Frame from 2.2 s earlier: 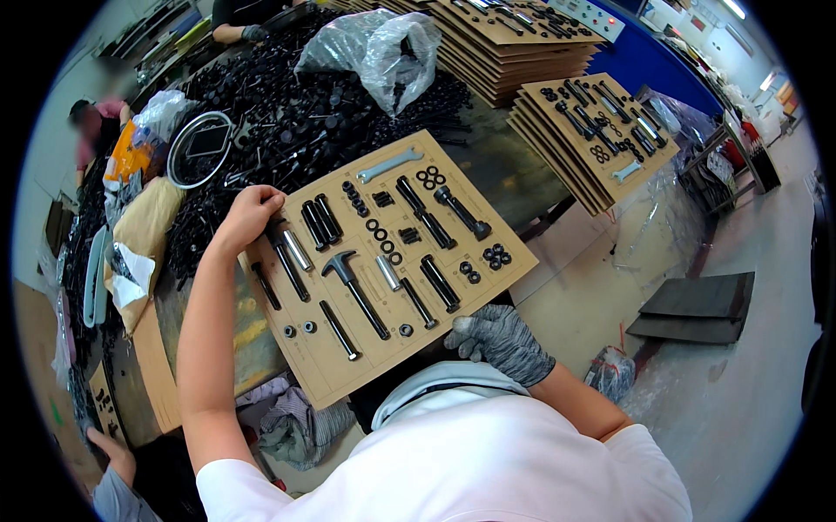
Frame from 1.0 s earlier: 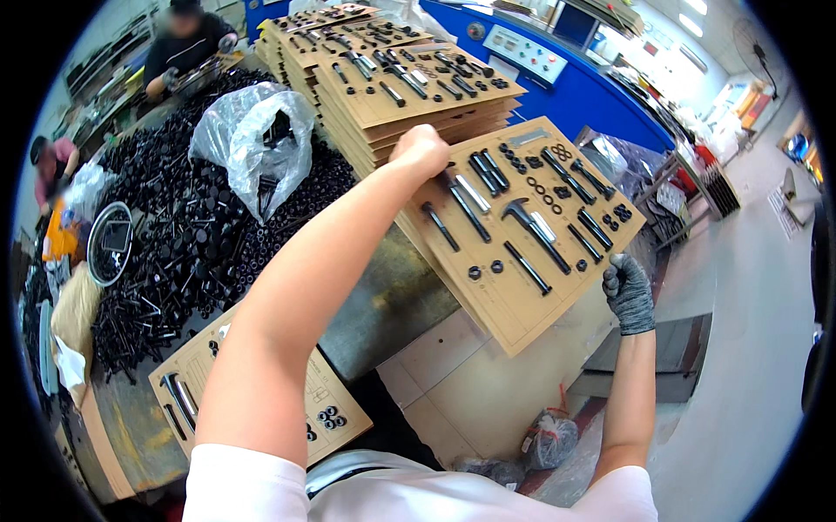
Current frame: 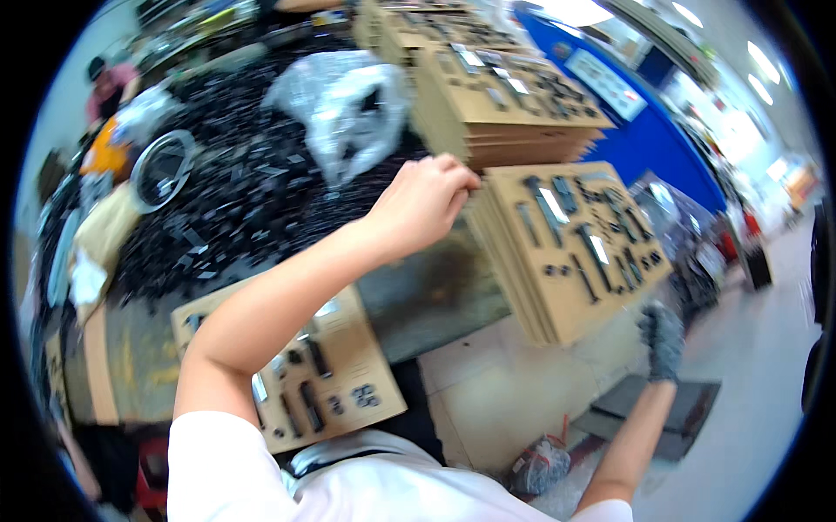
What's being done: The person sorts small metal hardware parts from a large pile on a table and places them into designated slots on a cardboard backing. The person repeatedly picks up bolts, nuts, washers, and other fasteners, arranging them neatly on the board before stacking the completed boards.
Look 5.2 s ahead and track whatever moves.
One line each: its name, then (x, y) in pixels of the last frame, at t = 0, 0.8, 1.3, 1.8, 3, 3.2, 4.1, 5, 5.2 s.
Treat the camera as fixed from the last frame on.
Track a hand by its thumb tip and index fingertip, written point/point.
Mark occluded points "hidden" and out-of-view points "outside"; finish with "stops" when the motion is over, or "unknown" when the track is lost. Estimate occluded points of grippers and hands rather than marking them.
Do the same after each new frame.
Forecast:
bunch of black hex bolts: hidden hidden hidden (169, 299) (220, 330) stops
black flat-head bolt: hidden hidden hidden (197, 254) hidden hidden (359, 347) (353, 357) (353, 357)
left hand: (452, 193)/(461, 184) (183, 274)/(176, 267) (187, 278)/(186, 265) (193, 326)/(190, 318) (245, 352)/(209, 290) (227, 321)/(213, 288) (318, 320)/(314, 312) (254, 377)/(258, 370) (264, 475)/(283, 477)
right hand: (654, 299)/(644, 306) (207, 259)/(208, 244) (208, 265)/(208, 258) (200, 238)/(202, 230) (247, 309)/(226, 289) (248, 263)/(239, 254) (363, 354)/(380, 351) (400, 341)/(408, 338) (341, 299)/(341, 290)

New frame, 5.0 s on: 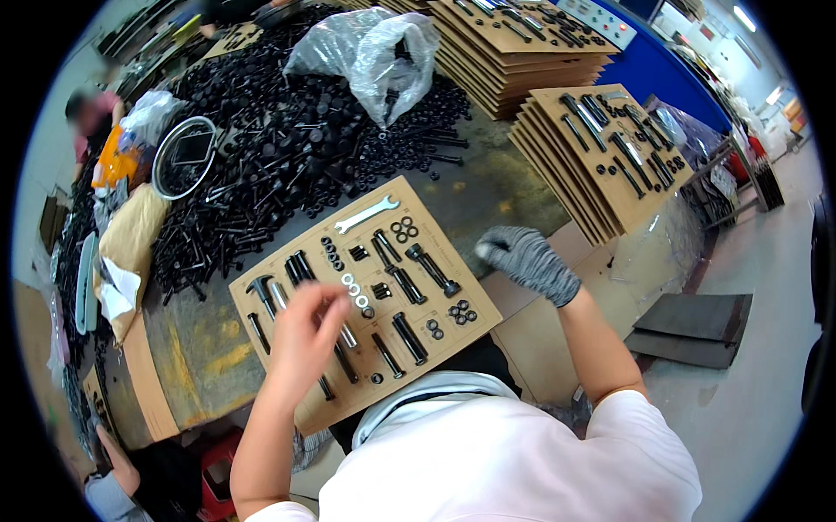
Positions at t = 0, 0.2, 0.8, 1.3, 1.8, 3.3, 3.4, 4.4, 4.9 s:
cardboard hardware board: (366, 303) (366, 303) (365, 301) (379, 285) (524, 221) (608, 156) (609, 151) (626, 133) (626, 133)
bunch of black hex bolts: (300, 271) (300, 271) (301, 274) (335, 229) (565, 117) (660, 155) (664, 152) stops
black flat-head bolt: (438, 271) (438, 271) (439, 263) (487, 297) (570, 308) (573, 159) (579, 156) (593, 138) (594, 136)
black flat-head bolt: hidden hidden hidden hidden hidden hidden hidden (318, 150) (566, 120)
left hand: (349, 309)/(350, 302) (369, 410)/(385, 409) (374, 393)/(396, 384) (338, 393)/(369, 395) (407, 254)/(402, 257) (583, 79)/(577, 81) (585, 78)/(579, 80) (321, 198)/(321, 189) (553, 111)/(548, 114)
right hand: (476, 249)/(480, 247) (419, 217)/(416, 210) (320, 222)/(310, 223) (382, 182)/(372, 180) (597, 134)/(585, 124) (673, 196)/(667, 189) (672, 197)/(666, 189) (678, 231)/(682, 216) (610, 152)/(611, 146)

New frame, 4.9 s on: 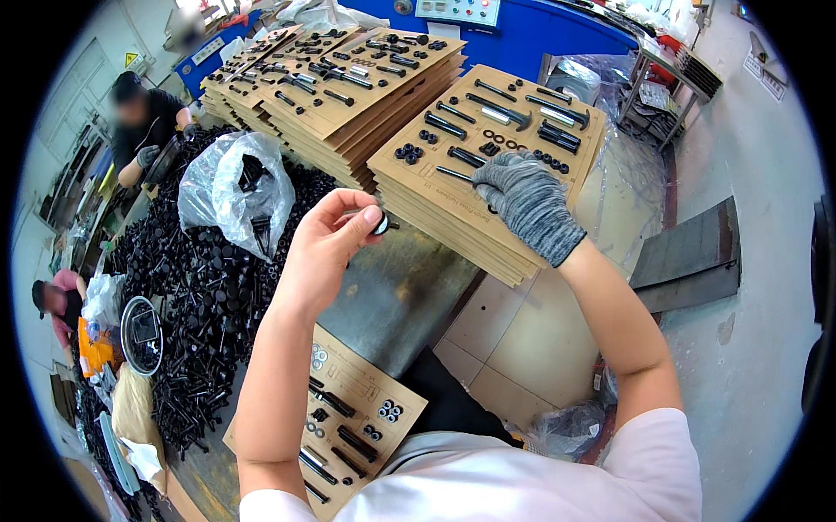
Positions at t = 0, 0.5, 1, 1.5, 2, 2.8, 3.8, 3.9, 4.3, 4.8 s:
black flat-head bolt: (380, 224) (387, 198) (447, 178) (445, 173) hidden hidden hidden hidden hidden hidden
bunch of black hex bolts: hidden hidden hidden hidden hidden hidden (217, 421) (226, 421) (253, 428) (263, 417)
black flat-head bolt: hidden hidden hidden hidden hidden (189, 340) (231, 369) (231, 367) hidden hidden
left hand: (372, 212)/(375, 212) (393, 204)/(383, 191) (434, 161)/(420, 162) (333, 201)/(327, 194) (218, 463)/(215, 458) (207, 404)/(200, 399) (239, 425)/(236, 417) (249, 427)/(245, 418) (279, 431)/(277, 429) (282, 427)/(268, 422)
right hand: (480, 189)/(481, 178) (482, 183)/(484, 173) (481, 184)/(483, 173) (496, 190)/(491, 177) (271, 382)/(266, 375) (203, 354)/(199, 347) (235, 376)/(231, 363) (233, 373)/(230, 359) (273, 413)/(262, 409) (270, 388)/(255, 387)

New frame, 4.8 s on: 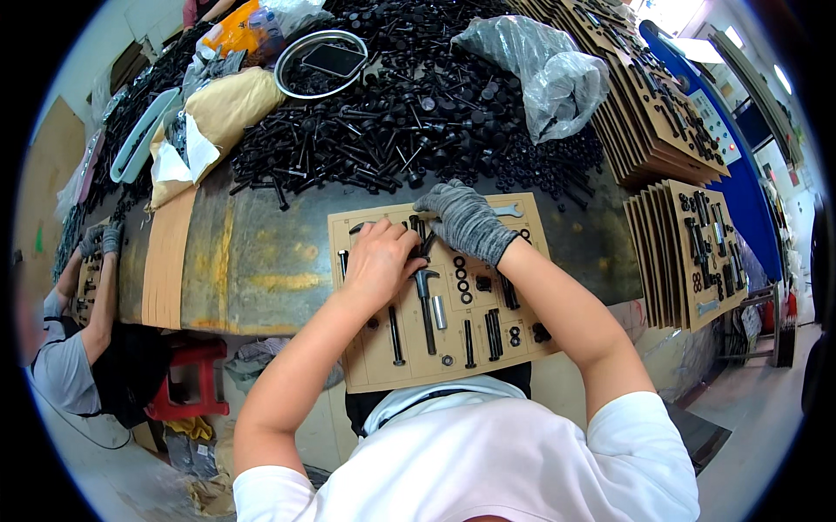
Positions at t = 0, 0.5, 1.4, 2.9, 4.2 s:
left hand: (418, 261)/(414, 245) (420, 265)/(418, 205) (424, 252)/(416, 200) (518, 260)/(515, 253) (370, 193)/(370, 194)
right hand: (436, 220)/(420, 206) (436, 220)/(429, 204) (431, 213)/(429, 203) (537, 312)/(537, 293) (522, 359)/(518, 334)

